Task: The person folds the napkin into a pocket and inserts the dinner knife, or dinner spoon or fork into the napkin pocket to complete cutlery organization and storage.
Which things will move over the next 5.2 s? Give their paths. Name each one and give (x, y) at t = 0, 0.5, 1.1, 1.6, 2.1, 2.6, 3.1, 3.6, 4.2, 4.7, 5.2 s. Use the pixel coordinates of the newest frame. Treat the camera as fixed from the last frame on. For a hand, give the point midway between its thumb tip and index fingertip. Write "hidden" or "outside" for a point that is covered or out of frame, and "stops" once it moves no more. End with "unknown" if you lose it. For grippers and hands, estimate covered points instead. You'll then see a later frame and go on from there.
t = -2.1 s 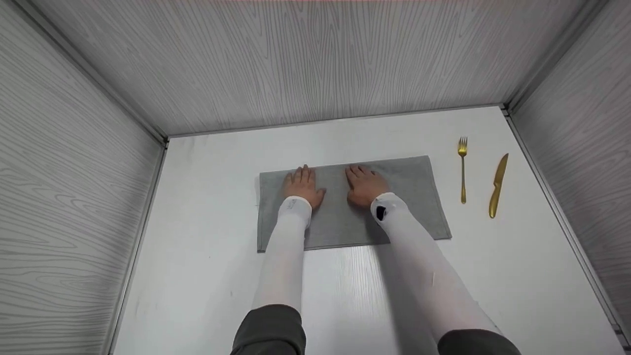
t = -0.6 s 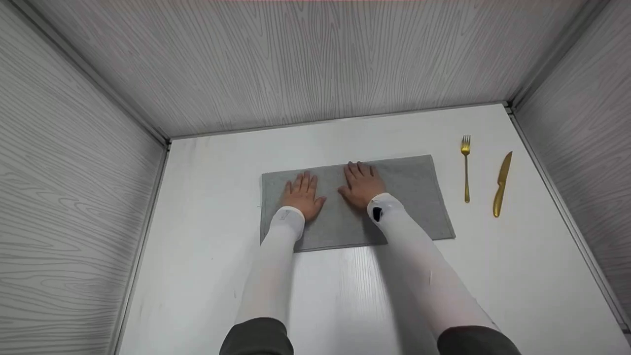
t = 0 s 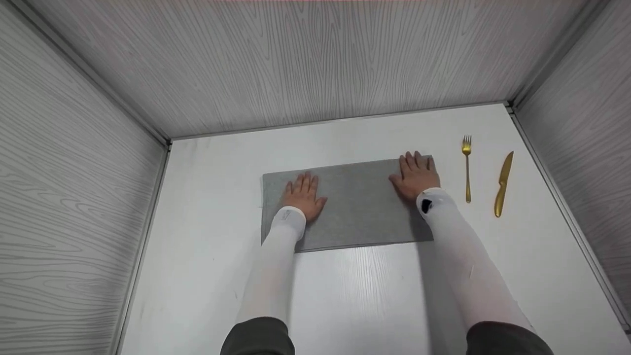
left hand: (317, 182) (317, 182) (291, 178) (283, 176) (299, 186) (301, 188) (301, 202) (294, 214) unknown
right hand: (392, 162) (409, 160) (409, 160) (409, 160) (390, 173) (389, 176) unknown

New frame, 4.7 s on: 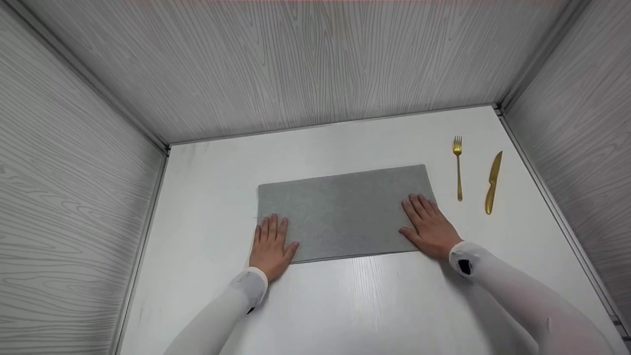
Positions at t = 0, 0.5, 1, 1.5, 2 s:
right hand: (398, 211) (398, 211) (400, 201) (419, 165) (419, 160)

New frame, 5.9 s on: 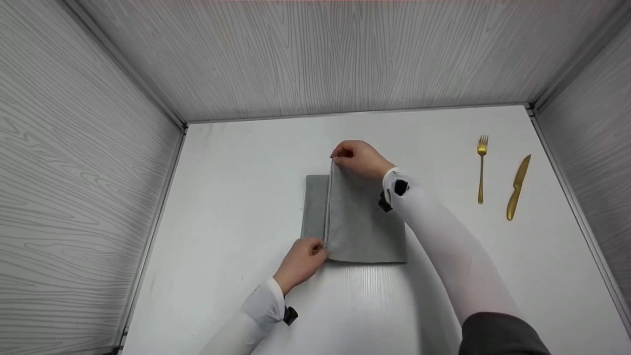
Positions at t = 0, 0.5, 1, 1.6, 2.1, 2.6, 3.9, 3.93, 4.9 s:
gray cloth napkin: (359, 216) (349, 221) (362, 224) (371, 226) stops
left hand: (324, 247) (303, 249) (317, 251) (319, 254) (318, 255) (316, 247) (329, 201) stops
right hand: (330, 154) (311, 164) (325, 172) (328, 173) (328, 175) (328, 175) (388, 169) (390, 170) (401, 172)

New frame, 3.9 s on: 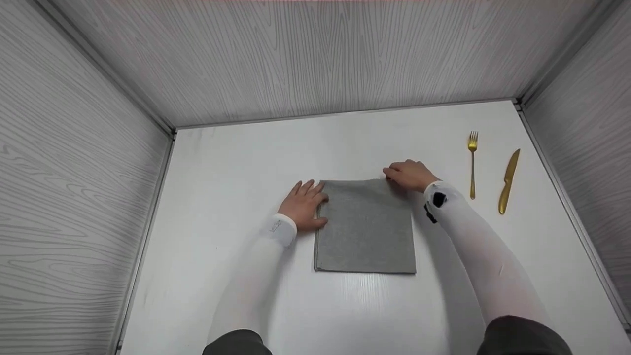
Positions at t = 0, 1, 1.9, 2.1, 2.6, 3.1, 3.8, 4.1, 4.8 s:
gray cloth napkin: (365, 226) (364, 225) (365, 225) (365, 225) (364, 224) (364, 222) (364, 220) (362, 215) (362, 211)
left hand: (324, 203) (324, 204) (324, 205) (324, 202) (331, 197) (329, 195) (333, 212) (334, 208) (336, 216)

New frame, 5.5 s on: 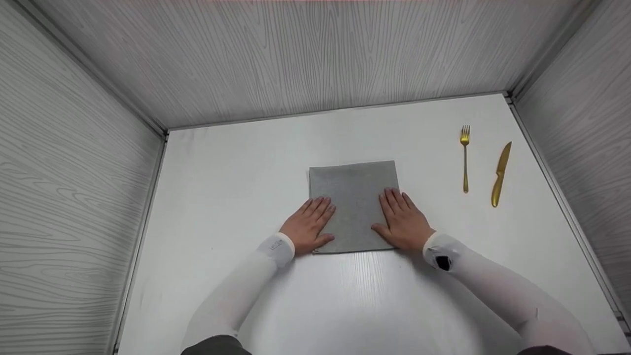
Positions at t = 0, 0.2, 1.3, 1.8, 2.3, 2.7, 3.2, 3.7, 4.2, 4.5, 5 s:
left hand: (330, 217) (330, 216) (330, 216) (331, 212) (325, 182) (324, 181) (317, 179) (306, 194) (307, 215) (308, 228) (311, 234)
right hand: (373, 205) (375, 208) (375, 208) (375, 208) (376, 220) (378, 230) (386, 230) (397, 208) (392, 187) (385, 179) (379, 171)

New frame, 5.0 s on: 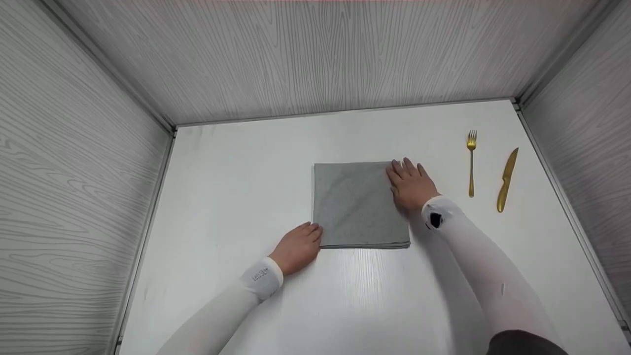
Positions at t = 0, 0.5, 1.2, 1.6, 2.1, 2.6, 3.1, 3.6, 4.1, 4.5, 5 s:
left hand: (316, 234) (318, 238) (337, 174) (332, 176) (332, 177) (333, 194) unknown
right hand: (385, 173) (385, 172) (369, 169) (368, 172) (371, 171) (371, 172) (377, 187) (376, 197) (381, 211) (388, 212) (402, 216)

